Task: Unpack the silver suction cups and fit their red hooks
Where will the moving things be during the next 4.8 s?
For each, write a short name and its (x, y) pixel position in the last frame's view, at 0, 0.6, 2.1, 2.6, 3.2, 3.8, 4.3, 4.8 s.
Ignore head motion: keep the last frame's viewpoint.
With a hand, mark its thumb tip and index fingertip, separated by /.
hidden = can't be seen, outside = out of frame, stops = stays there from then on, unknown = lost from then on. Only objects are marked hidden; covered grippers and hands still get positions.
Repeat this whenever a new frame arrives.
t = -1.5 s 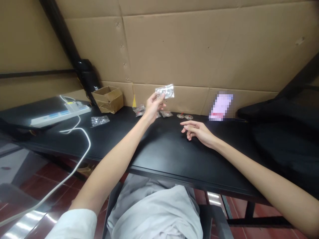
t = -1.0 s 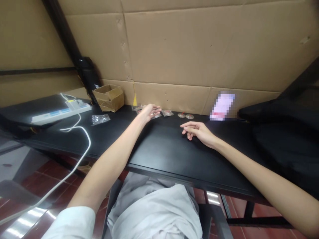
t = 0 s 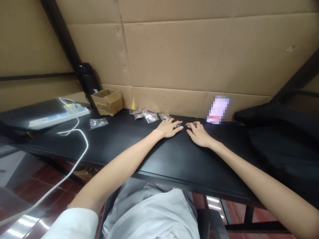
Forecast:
silver suction cup: (189, 125) (185, 125) (197, 113) (182, 127) (182, 128) (180, 124) stops
left hand: (183, 128)/(182, 123) (180, 125)/(183, 123) (177, 119)/(187, 125) (181, 125)/(185, 125) (182, 125)/(187, 125) (179, 123)/(184, 122) (182, 122)/(185, 123) (182, 122)/(186, 124)
right hand: (187, 129)/(185, 125) (187, 129)/(184, 123) (199, 115)/(197, 115) (183, 128)/(183, 129) (181, 132)/(183, 129) (185, 126)/(185, 123) (185, 122)/(186, 129) (185, 124)/(186, 131)

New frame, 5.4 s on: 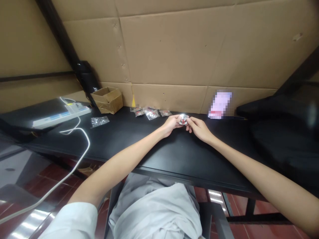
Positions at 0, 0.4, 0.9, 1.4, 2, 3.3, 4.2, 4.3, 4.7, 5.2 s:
silver suction cup: (183, 119) (184, 120) (184, 120) (184, 120) (184, 119) (182, 119) (181, 121) (180, 121) (177, 125) (176, 125)
small clear plastic bag: (100, 121) (100, 121) (100, 121) (119, 123) (155, 127) (172, 127) (176, 128) (176, 127) (174, 127) (175, 124)
left hand: (183, 117)/(188, 118) (184, 118)/(187, 120) (142, 104)/(143, 103) (119, 126)/(115, 123) (162, 125)/(158, 123) (179, 119)/(179, 119) (184, 124)/(183, 120) (185, 122)/(184, 119) (184, 119)/(182, 117) (183, 115)/(180, 114)
right hand: (186, 119)/(187, 127) (187, 119)/(187, 127) (187, 119)/(188, 126) (187, 119)/(188, 127) (187, 118)/(188, 127) (187, 119)/(188, 126) (186, 120)/(185, 119) (187, 120)/(185, 118) (183, 125)/(180, 120) (184, 123)/(188, 112)

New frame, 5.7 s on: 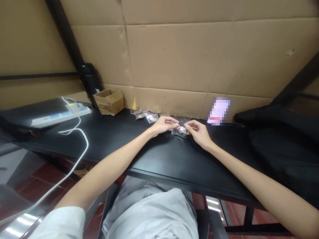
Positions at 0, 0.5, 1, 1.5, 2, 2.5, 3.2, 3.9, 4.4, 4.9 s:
small clear plastic bag: (180, 130) (179, 130) (179, 129) (180, 128) (181, 127) (180, 125) (179, 125) stops
left hand: (181, 126)/(179, 123) (178, 125)/(176, 124) (175, 123)/(176, 123) (179, 131)/(178, 125) (177, 132)/(178, 123) (176, 129)/(177, 118) (180, 128)/(175, 128) (179, 126)/(174, 127) (179, 127)/(173, 128) (176, 124)/(172, 128)
right hand: (184, 125)/(185, 127) (184, 127)/(183, 124) (187, 127)/(183, 125) (182, 130)/(183, 125) (183, 132)/(185, 118) (182, 129)/(184, 132) (181, 129)/(182, 133) stops

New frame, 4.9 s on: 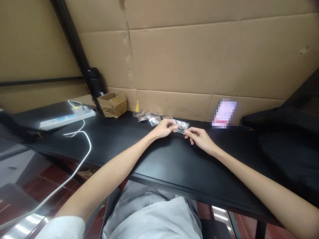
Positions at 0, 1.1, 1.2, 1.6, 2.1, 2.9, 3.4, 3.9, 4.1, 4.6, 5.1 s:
shiny bagged suction cup: (154, 121) (154, 121) (154, 121) (154, 121) (154, 121) (154, 121) (151, 118) (150, 117) (145, 119) (143, 123) (143, 123)
small clear plastic bag: (181, 127) (181, 130) (182, 131) (184, 131) (176, 130) (166, 127) (168, 121) (166, 121) (162, 121) (159, 124) (155, 127)
clear suction cup packet: (167, 118) (167, 118) (167, 118) (167, 118) (167, 118) (167, 118) (167, 118) (166, 120) (165, 121) (164, 123) (179, 127)
bagged suction cups with red hooks: (142, 117) (142, 117) (142, 117) (142, 117) (142, 117) (142, 117) (142, 117) (140, 116) (135, 116) (131, 115) (131, 115)
left hand: (179, 127)/(176, 131) (185, 135)/(180, 128) (185, 135)/(181, 128) (187, 127)/(183, 127) (182, 131)/(175, 130) (172, 129)/(168, 121) (171, 124)/(165, 117) (169, 126)/(165, 120) (166, 124)/(160, 119) (164, 124)/(164, 120) (180, 120)/(181, 124)
right hand: (184, 130)/(185, 136) (184, 132)/(186, 141) (184, 133)/(187, 141) (185, 131)/(190, 138) (183, 133)/(191, 136) (190, 140)/(196, 135) (185, 141)/(185, 134) (186, 139)/(184, 135) (186, 139)/(184, 135) (186, 139)/(184, 136) (186, 138)/(183, 127)

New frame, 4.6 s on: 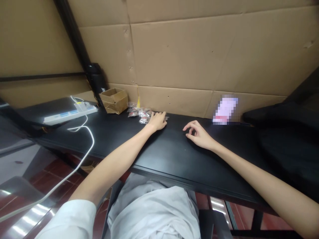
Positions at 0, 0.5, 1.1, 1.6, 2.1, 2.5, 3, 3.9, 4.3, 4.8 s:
clear suction cup packet: (165, 118) (180, 122) (183, 128) (184, 129) (182, 136) (180, 136) (175, 137) (182, 136) (183, 134) (182, 127)
left hand: (164, 120)/(165, 116) (180, 115)/(181, 120) (188, 125)/(187, 127) (187, 124)/(191, 121) (184, 129)/(183, 128) (186, 128)/(185, 126) (182, 130)/(178, 128) (188, 126)/(186, 127) (187, 128)/(181, 127) (171, 124)/(178, 118)
right hand: (186, 135)/(184, 132) (186, 133)/(184, 122) (186, 129)/(187, 125) (187, 128)/(186, 125) (182, 137)/(183, 131) (183, 139)/(181, 130) (179, 138)/(178, 132) (183, 127)/(184, 129) (185, 129)/(187, 128) (187, 126)/(190, 121)

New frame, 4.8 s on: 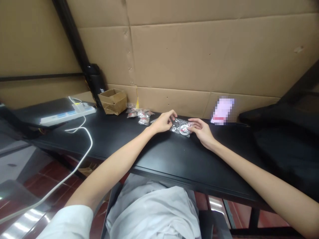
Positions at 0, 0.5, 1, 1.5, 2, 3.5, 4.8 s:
small clear plastic bag: (153, 121) (153, 121) (153, 121) (153, 121) hidden (175, 133) (177, 136)
clear suction cup packet: (181, 127) (195, 125) (203, 117) (187, 127) (173, 119) (161, 115) (161, 115)
silver suction cup with red hook: (185, 129) (200, 121) (201, 127) stops
left hand: (171, 124)/(177, 119) (175, 130)/(178, 121) (174, 129)/(177, 129) (174, 130)/(178, 126) (165, 123)/(168, 124) (177, 124)/(179, 120) (183, 131)/(184, 124)
right hand: (186, 127)/(189, 121) (202, 114)/(208, 110) (207, 115)/(209, 111) (183, 139)/(176, 137) (182, 140)/(174, 137) (182, 139)/(174, 127) (183, 130)/(184, 134)

